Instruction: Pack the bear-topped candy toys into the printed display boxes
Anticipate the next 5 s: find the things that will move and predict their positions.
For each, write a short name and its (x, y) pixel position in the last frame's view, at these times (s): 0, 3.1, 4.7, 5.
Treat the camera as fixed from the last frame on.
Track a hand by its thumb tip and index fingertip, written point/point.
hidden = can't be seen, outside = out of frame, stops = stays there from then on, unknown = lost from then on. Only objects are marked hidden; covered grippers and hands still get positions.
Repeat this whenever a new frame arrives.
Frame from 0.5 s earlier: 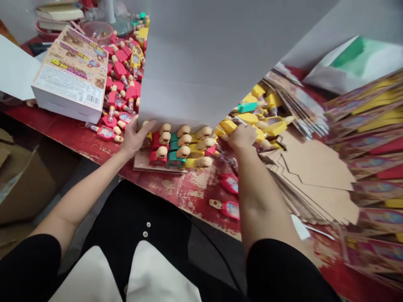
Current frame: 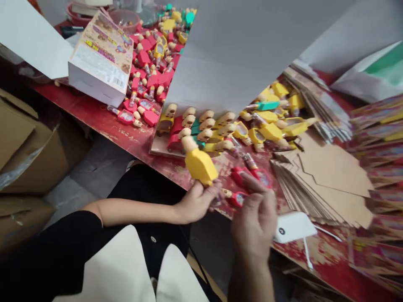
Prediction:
printed display box: (205, 96) hidden (197, 150) (200, 133)
yellow bear candy toy: (200, 165) (163, 140) hidden hidden
right hand: (237, 193)/(239, 173) (164, 146)/(171, 140) (215, 189)/(210, 168) (210, 156)/(221, 162)

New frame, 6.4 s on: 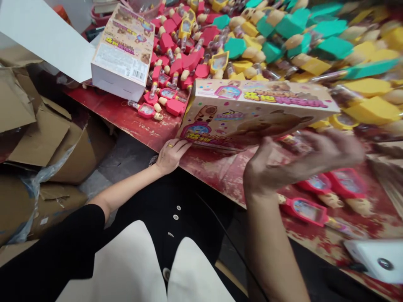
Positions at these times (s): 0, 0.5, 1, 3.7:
printed display box: (252, 113) (254, 115) (269, 111) hidden
left hand: (182, 150)/(191, 143) (178, 141)/(179, 126) (186, 142)/(184, 119) outside
right hand: (251, 140)/(281, 127) (200, 118)/(193, 99) (188, 119)/(190, 125) unknown

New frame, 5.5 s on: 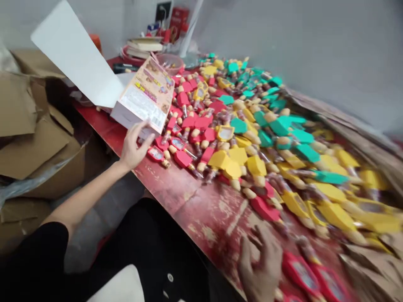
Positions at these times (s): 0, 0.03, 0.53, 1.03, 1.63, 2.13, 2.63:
printed display box: (144, 99) (144, 98) (154, 97) (245, 183) (86, 157) (214, 141) (223, 155)
yellow bear candy toy: (219, 160) (219, 160) (219, 160) (219, 160) (219, 160) (238, 163) hidden
left hand: (156, 135)/(150, 125) (150, 129)/(137, 117) (146, 106)/(138, 84) (207, 246)/(214, 235) (53, 158)/(65, 158) (171, 136)/(156, 152) (187, 149)/(166, 158)
right hand: (242, 239)/(254, 225) (234, 235)/(244, 221) (215, 232)/(218, 220) (258, 197)/(262, 189) (156, 172)/(153, 159) (228, 168)/(233, 156) unknown

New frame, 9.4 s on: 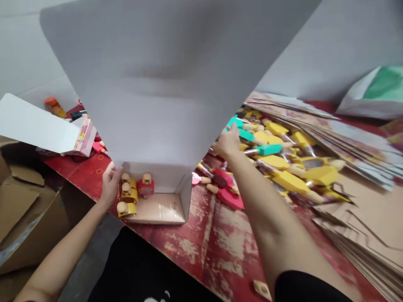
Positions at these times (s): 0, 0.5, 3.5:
printed display box: (154, 159) (165, 159) hidden
green bear candy toy: (236, 124) hidden (180, 202)
left hand: (126, 162)/(128, 165) (140, 159)/(137, 173) unknown

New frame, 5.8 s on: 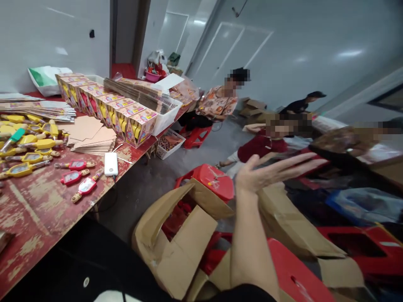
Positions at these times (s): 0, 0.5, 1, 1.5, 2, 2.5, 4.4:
right hand: (257, 155)/(317, 155) (79, 201)/(79, 187) outside/(2, 195) (12, 198)/(12, 188) outside outside (43, 263)/(37, 253)

